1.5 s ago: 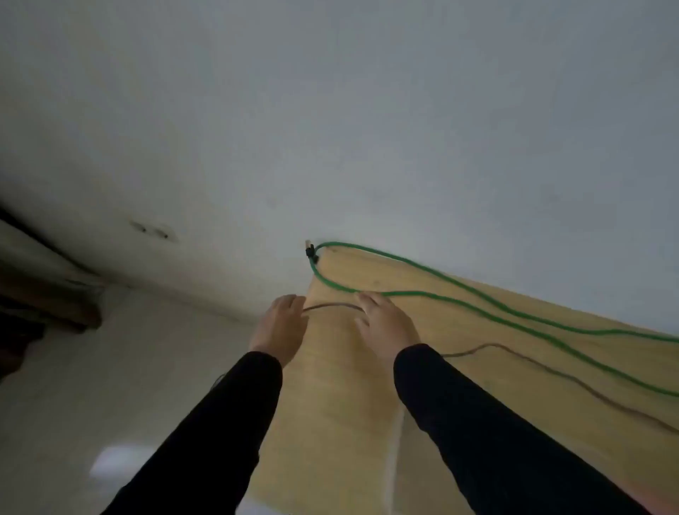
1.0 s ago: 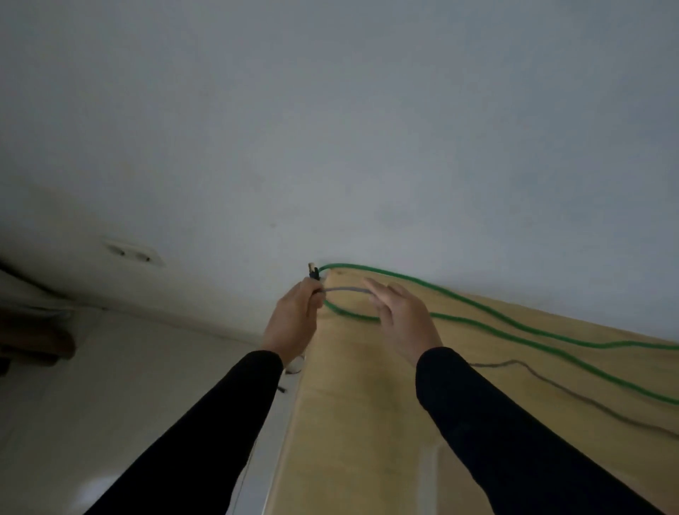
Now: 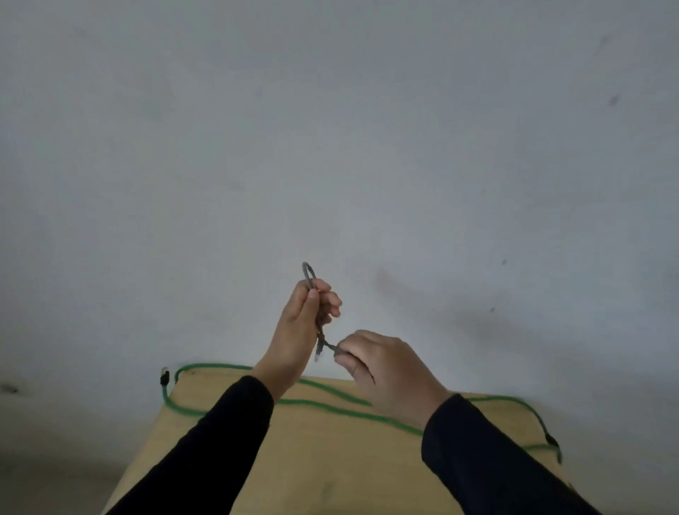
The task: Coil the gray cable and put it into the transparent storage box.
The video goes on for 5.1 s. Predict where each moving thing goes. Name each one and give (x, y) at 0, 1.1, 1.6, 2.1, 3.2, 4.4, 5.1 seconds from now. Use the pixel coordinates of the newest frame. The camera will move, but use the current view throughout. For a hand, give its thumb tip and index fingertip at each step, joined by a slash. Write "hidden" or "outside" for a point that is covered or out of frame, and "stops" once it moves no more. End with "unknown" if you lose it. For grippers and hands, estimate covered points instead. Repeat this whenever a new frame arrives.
gray ethernet cable: (331, 346) (365, 273) (302, 286) (375, 284) (368, 303) (350, 300) (353, 241)
left hand: (313, 292)/(332, 294) (329, 251)/(366, 256) (271, 183)/(285, 158) (366, 300)/(411, 275) (366, 289)/(389, 345) (353, 274)/(371, 322) (324, 211)/(376, 197)
right hand: (338, 351)/(341, 359) (374, 267)/(356, 244) (328, 328)/(320, 327) (384, 220)/(377, 229) (380, 248)/(379, 260) (355, 300)/(362, 300) (378, 267)/(361, 254)

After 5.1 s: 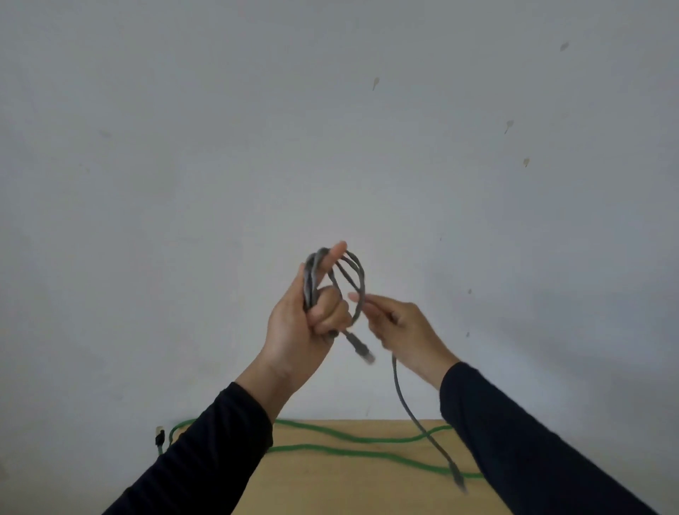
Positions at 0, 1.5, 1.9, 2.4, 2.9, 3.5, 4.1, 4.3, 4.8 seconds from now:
gray ethernet cable: (339, 285) (350, 340) (318, 339) (318, 342) (346, 340) (340, 344) (340, 342) (342, 341) (330, 337)
left hand: (316, 263)/(355, 249) (327, 302)/(349, 299) (305, 290)/(325, 299) (299, 301)/(320, 307) (320, 300)/(343, 307) (315, 306)/(330, 309) (317, 303)/(334, 308) (318, 304)/(335, 307) (310, 301)/(327, 304)
right hand: (362, 303)/(347, 294) (357, 294)/(335, 298) (365, 320)/(361, 329) (393, 301)/(378, 311) (384, 308)/(369, 310) (368, 316)/(354, 326) (370, 314)/(346, 326) (360, 315)/(341, 323) (331, 337)/(336, 308)

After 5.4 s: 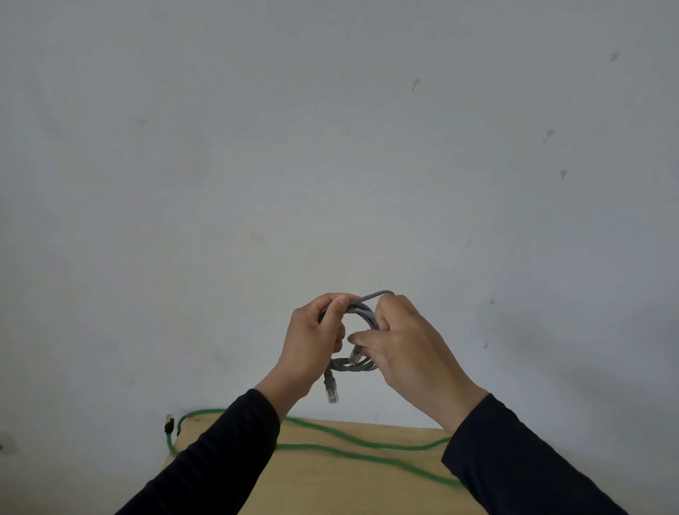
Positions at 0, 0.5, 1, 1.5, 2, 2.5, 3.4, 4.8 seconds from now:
gray ethernet cable: (352, 336) (352, 346) (351, 337) (351, 343) (353, 337) (350, 335) (370, 339) outside
left hand: (342, 295)/(362, 304) (343, 304)/(362, 316) (327, 293)/(350, 305) (325, 300)/(350, 310) (327, 296)/(356, 306) (323, 294)/(350, 304) (341, 301)/(372, 305) outside
right hand: (364, 344)/(358, 342) (356, 353)/(351, 356) (414, 314)/(394, 308) (387, 326)/(375, 326) (394, 319)/(383, 321) (383, 325)/(376, 330) (403, 315)/(410, 320) outside

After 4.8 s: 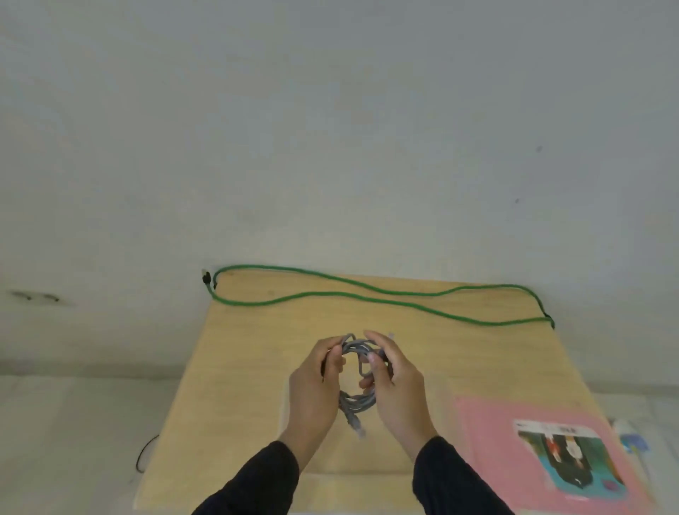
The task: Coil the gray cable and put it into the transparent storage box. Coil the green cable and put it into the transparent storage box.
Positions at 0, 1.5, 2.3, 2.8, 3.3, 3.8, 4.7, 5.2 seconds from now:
gray ethernet cable: (358, 376) (327, 421) (341, 434) (341, 434) hidden hidden hidden hidden
green ethernet cable: (377, 301) (377, 301) (377, 301) (369, 308) (327, 247) (353, 229) (374, 144) (369, 180)
left hand: (336, 346)/(351, 340) (322, 408)/(316, 374) (244, 337)/(245, 319) (233, 309)/(235, 306) (220, 207)/(230, 214) (311, 130)/(333, 116) (355, 72)/(407, 58) (382, 138)/(403, 161)
right hand: (371, 353)/(359, 333) (339, 410)/(339, 403) (292, 326)/(296, 299) (278, 320)/(274, 300) (304, 228)/(298, 219) (367, 229)/(355, 207) (413, 137)/(394, 127) (399, 144)/(394, 138)

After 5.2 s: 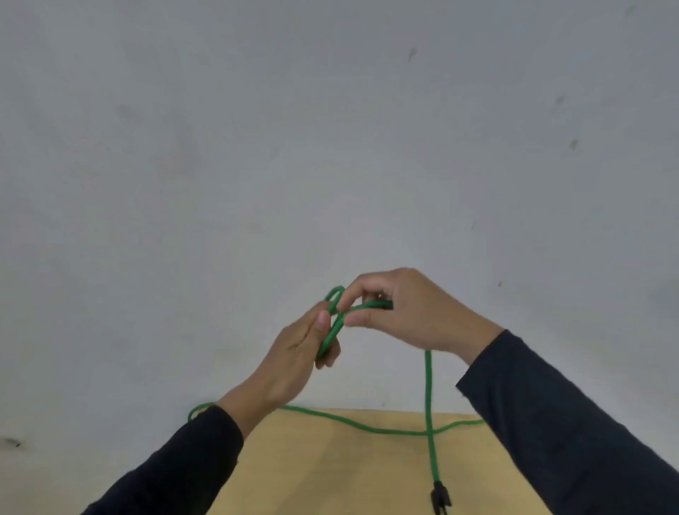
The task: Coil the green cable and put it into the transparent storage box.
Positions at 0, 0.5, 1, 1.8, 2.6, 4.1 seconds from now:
green ethernet cable: (342, 316) (303, 273) (327, 316) (351, 337) (349, 330) (330, 451)
left hand: (328, 307)/(353, 323) (246, 242)/(303, 230) (318, 284)/(341, 334) (326, 306)/(349, 305) (328, 292)/(345, 285) (309, 420)/(320, 404)
right hand: (341, 317)/(337, 309) (357, 304)/(339, 308) (325, 332)/(317, 332) (378, 303)/(374, 315) (368, 305)/(358, 315) (351, 437)/(351, 411)

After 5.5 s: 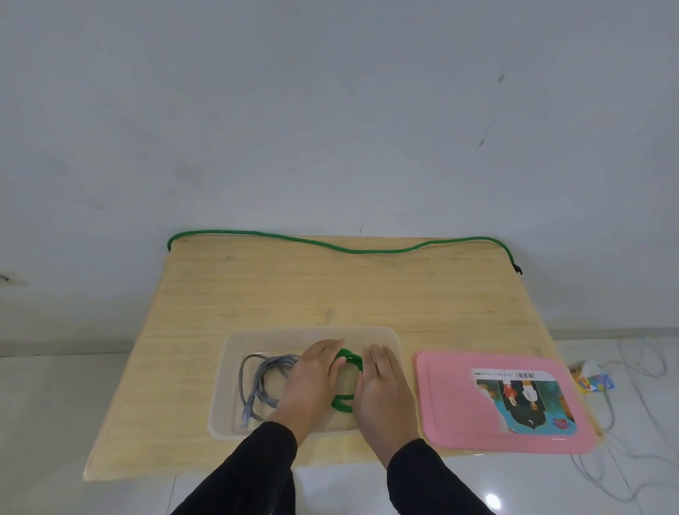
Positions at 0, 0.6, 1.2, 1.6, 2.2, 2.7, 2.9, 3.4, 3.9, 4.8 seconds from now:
green ethernet cable: (346, 380) (328, 385) hidden hidden hidden hidden hidden hidden hidden hidden
green ethernet cable: (350, 251) (350, 251) (350, 251) (333, 249) (321, 235) (309, 129) (311, 172) (352, 103) (295, 34) (272, 61)
left hand: (340, 353)/(342, 333) (299, 361)/(295, 339) (149, 240)/(150, 228) (178, 239)/(183, 228) (164, 192)/(170, 188) (195, 76)/(220, 72) (190, 28)/(212, 5) (331, 56)/(370, 64) outside outside
right hand: (361, 384)/(366, 360) (336, 363)/(342, 337) (216, 251)/(220, 228) (226, 250)/(221, 231) (206, 191)/(203, 187) (292, 115)/(279, 95) (311, 172)/(299, 149) (358, 37)/(351, 7) (330, 77)/(304, 64) outside/(333, 14)

